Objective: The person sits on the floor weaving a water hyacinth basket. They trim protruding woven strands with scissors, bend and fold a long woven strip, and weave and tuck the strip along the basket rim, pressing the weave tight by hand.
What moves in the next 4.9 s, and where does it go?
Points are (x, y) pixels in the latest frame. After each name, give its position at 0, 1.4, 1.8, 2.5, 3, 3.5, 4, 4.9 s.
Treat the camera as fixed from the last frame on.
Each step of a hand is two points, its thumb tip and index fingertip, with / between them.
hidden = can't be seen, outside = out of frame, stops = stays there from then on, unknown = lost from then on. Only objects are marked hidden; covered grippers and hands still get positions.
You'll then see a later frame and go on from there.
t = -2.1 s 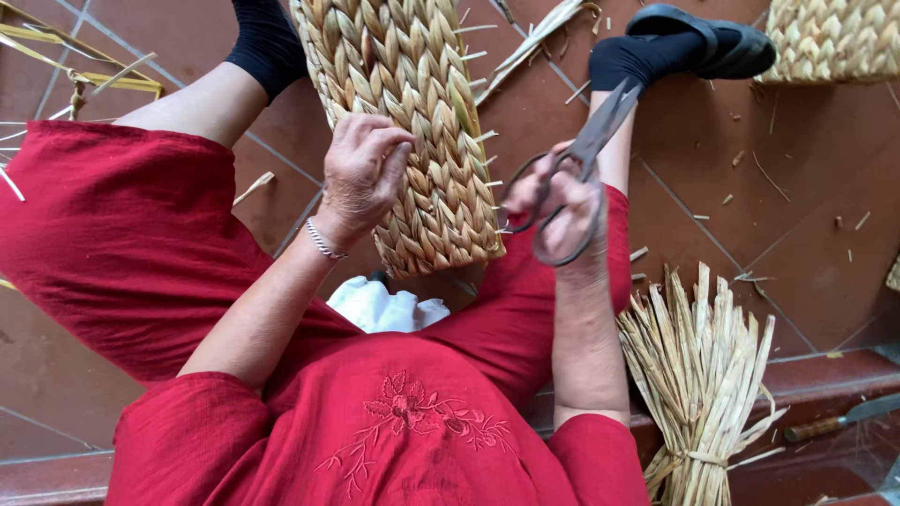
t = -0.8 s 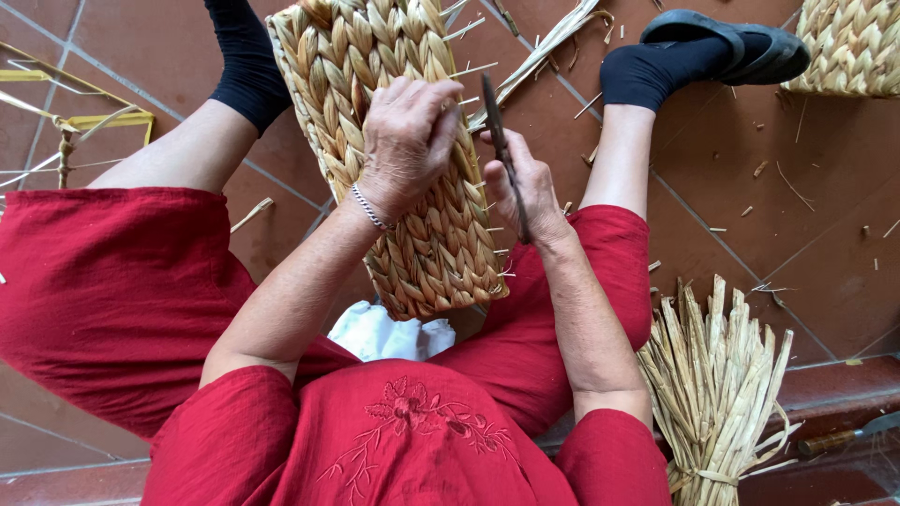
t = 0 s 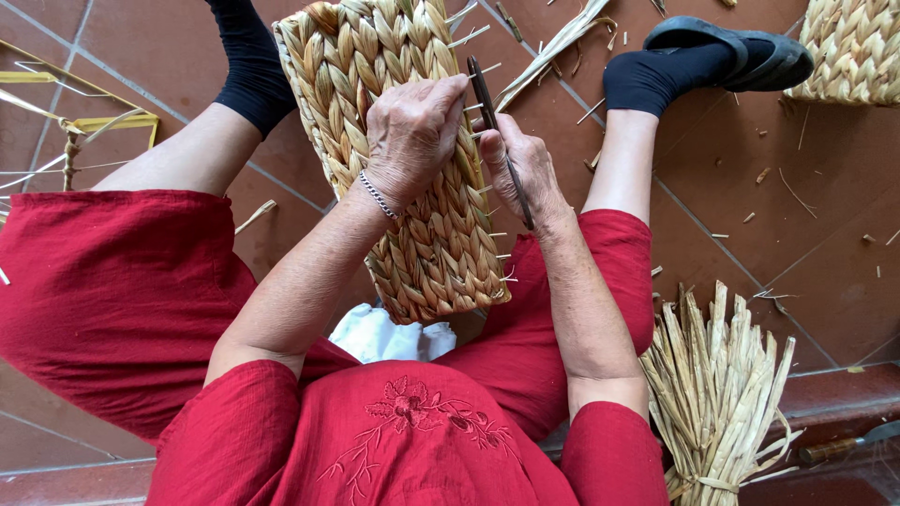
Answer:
woven basket with yellow wire rim: (394, 162) (439, 88) (448, 70) (473, 45) (469, 59) (437, 41) (465, 131) (466, 178)
dark metal scissors: (501, 145) (552, 30) outside outside (587, 32) (632, 194) (633, 284) (612, 315)
left hand: (463, 95)/(461, 86) (367, 32)/outside (376, 11)/outside outside outside (418, 188)/(362, 145) (444, 269)/(416, 243) (511, 277)/(538, 263)
right hand: (487, 136)/(481, 126) (549, 9)/(522, 19) outside outside (554, 46)/outside (601, 199)/(622, 143) (612, 291)/(615, 226) (574, 330)/(620, 261)

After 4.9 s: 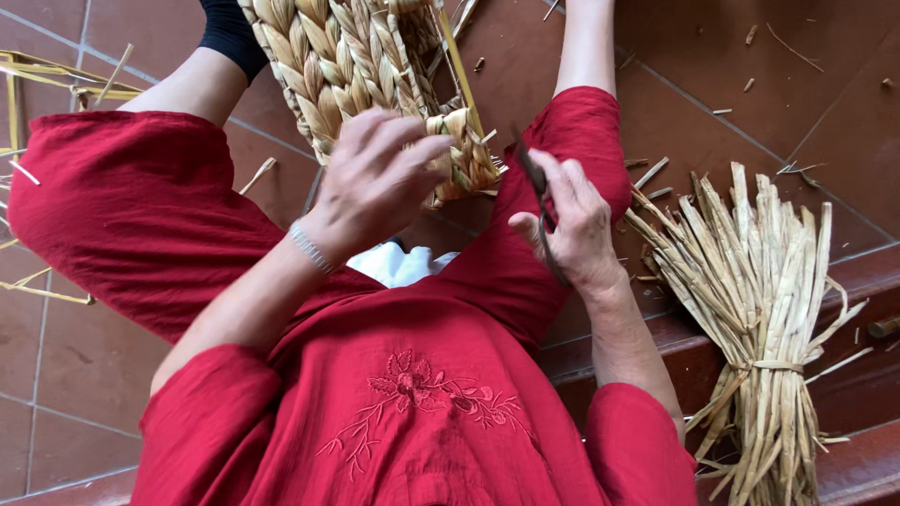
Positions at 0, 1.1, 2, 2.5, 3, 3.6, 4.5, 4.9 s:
woven basket with yellow wire rim: (366, 77) (373, 108) (364, 90) (429, 101) (417, 86) (409, 73) (409, 77) (406, 84)
dark metal scissors: (539, 197) (511, 199) hidden hidden hidden hidden hidden hidden
left hand: (436, 172)/(442, 142) (496, 118)/(491, 109) (468, 180)/(464, 111) (289, 90)/(289, 53) (277, 73)/(269, 17) (504, 79)/(509, 63) (467, 100)/(484, 71) (469, 104)/(490, 67)
right hand: (506, 215)/(538, 148) (483, 197)/(516, 144) (560, 257)/(574, 248) (686, 169)/(689, 162) (543, 99)/(562, 60) (548, 99)/(534, 60) (553, 93)/(535, 59) (549, 87)/(534, 57)

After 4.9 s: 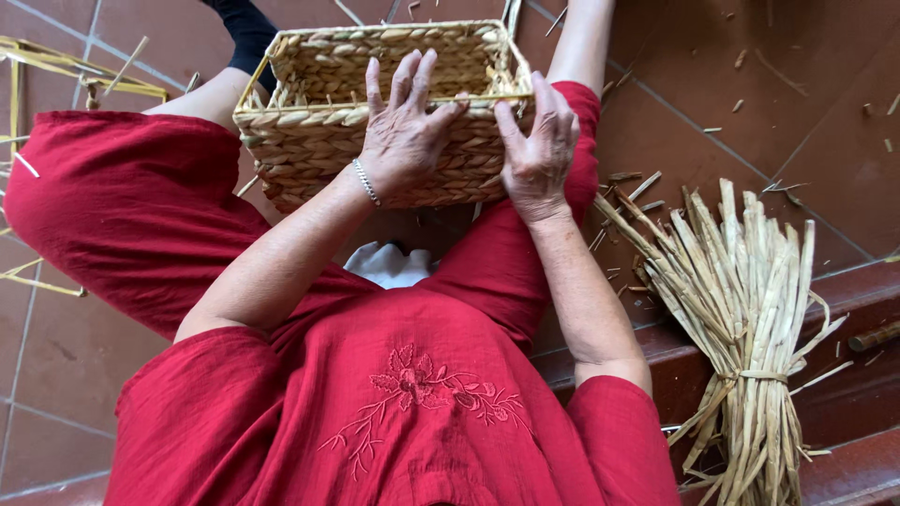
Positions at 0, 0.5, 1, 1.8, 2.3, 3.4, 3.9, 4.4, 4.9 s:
woven basket with yellow wire rim: (382, 112) (383, 106) (375, 104) (365, 97) (367, 89) (368, 88) (374, 87) (368, 81) (363, 75)
left hand: (444, 132)/(464, 100) (393, 124)/(404, 90) (403, 136)/(407, 87) (320, 114)/(336, 65) (320, 126)/(318, 76) (277, 126)/(249, 72) (297, 142)/(285, 79) (275, 121)/(285, 75) (255, 120)/(284, 84)
right hand: (518, 121)/(503, 95) (459, 134)/(451, 95) (452, 135)/(439, 94) (389, 139)/(367, 105) (366, 122)/(333, 88) (347, 122)/(314, 85) (357, 119)/(317, 87) (348, 119)/(320, 81) (343, 114)/(298, 82)

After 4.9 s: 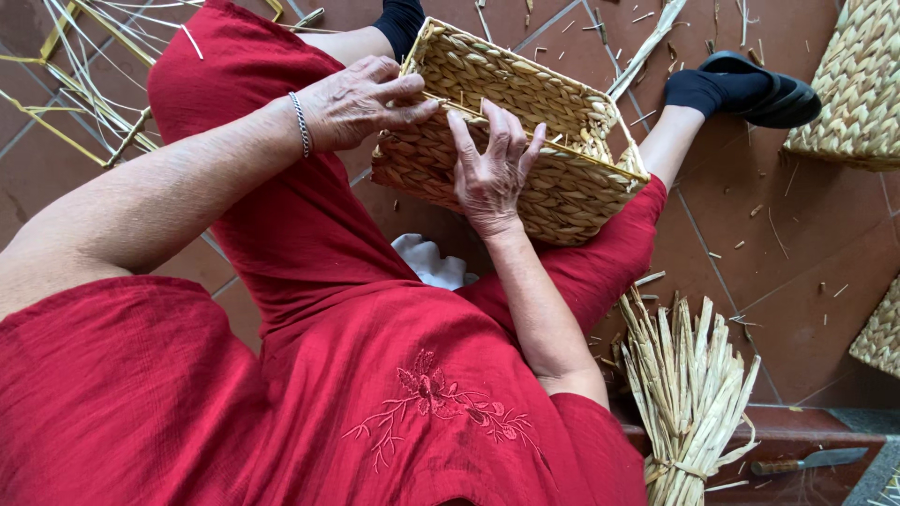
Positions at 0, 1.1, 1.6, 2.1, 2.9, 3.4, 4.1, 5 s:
woven basket with yellow wire rim: (509, 129) (506, 142) (491, 138) (501, 150) (594, 202) (526, 192) (535, 161) (535, 161)
tied bundle of dried water hyacinth stalks: (683, 415) (683, 415) (683, 415) (683, 415) (683, 415) (683, 415) (683, 415) (663, 484)
left hand: (386, 119)/(438, 106) (436, 85)/(434, 67) (535, 140)/(548, 115) (593, 206)/(595, 200) (589, 227)/(601, 228) (591, 221)/(598, 223) (586, 201)/(629, 192) (589, 328)/(614, 335)
right hand: (468, 149)/(453, 111) (605, 216)/(648, 202) (576, 222)/(599, 207) (573, 250)/(607, 240) (614, 282)/(663, 285) (608, 256)/(629, 248) (650, 371)/(639, 358) (668, 385)/(668, 382)

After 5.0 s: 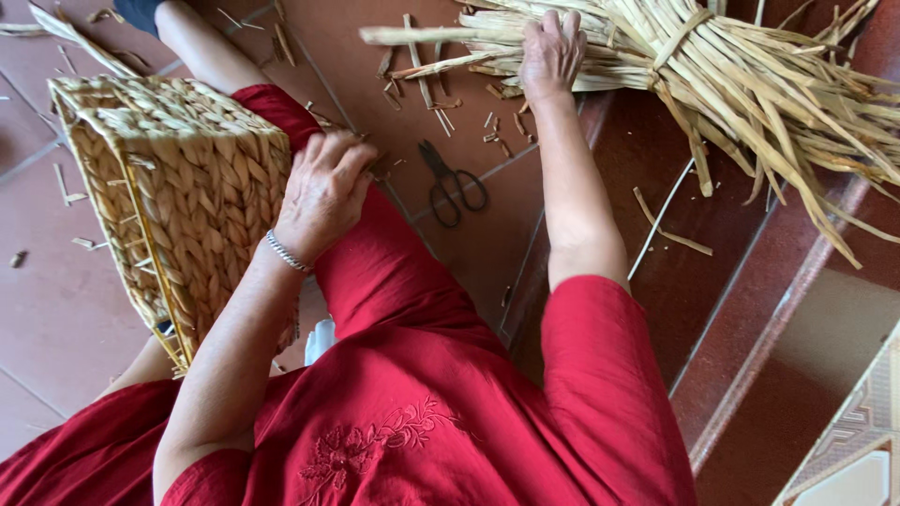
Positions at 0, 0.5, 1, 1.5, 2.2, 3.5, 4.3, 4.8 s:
dark metal scissors: (450, 184) (450, 184) (450, 184) (450, 184) (450, 184) (450, 184) (450, 184) (441, 201)
tied bundle of dried water hyacinth stalks: (668, 49) (665, 69) (663, 66) (704, 23) (658, 46) stops
long dried water hyacinth strip: (457, 35) (454, 93) (455, 127) (202, 113) (277, 125) (160, 188) (271, 401) (303, 389)
left hand: (367, 178)/(373, 150) (341, 125)/(349, 107) (312, 166)/(307, 160) (59, 298)/(54, 285) (223, 326)/(218, 299) outside outside (249, 262)/(259, 249)
right hand: (526, 21)/(520, 20) (520, 76)/(536, 46) (701, 48)/(693, 60) outside/(785, 33) (272, 80)/(245, 111) outside (425, 119)/(427, 113) (436, 190)/(442, 178)

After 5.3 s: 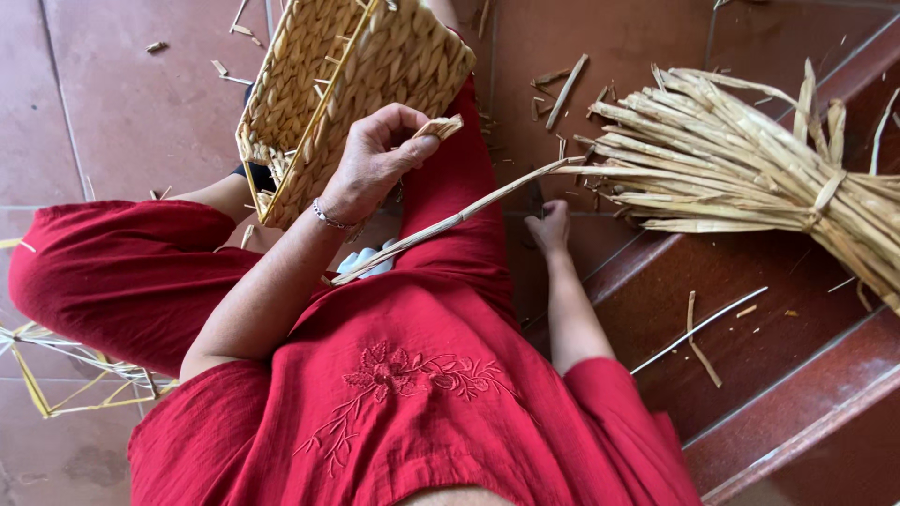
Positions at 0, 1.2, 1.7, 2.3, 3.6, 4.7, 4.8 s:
dark metal scissors: (540, 204) (535, 243) (547, 234) (536, 323) (553, 362) (602, 309) (598, 290)
long dried water hyacinth strip: (340, 278) (337, 224) (342, 252) (393, 240) (482, 261) (466, 226) (458, 224)
left hand: (431, 138)/(432, 128) (480, 220)/(478, 206) (455, 229)/(457, 226) (506, 260)/(503, 251) (566, 332)/(567, 320) (567, 263)/(576, 251) (563, 243)/(582, 227)
right hand: (521, 205)/(548, 190) (525, 247)/(530, 217) (553, 247)/(534, 215) (529, 334)/(535, 286) (553, 366)/(545, 338) (619, 303)/(589, 281) (598, 263)/(590, 258)

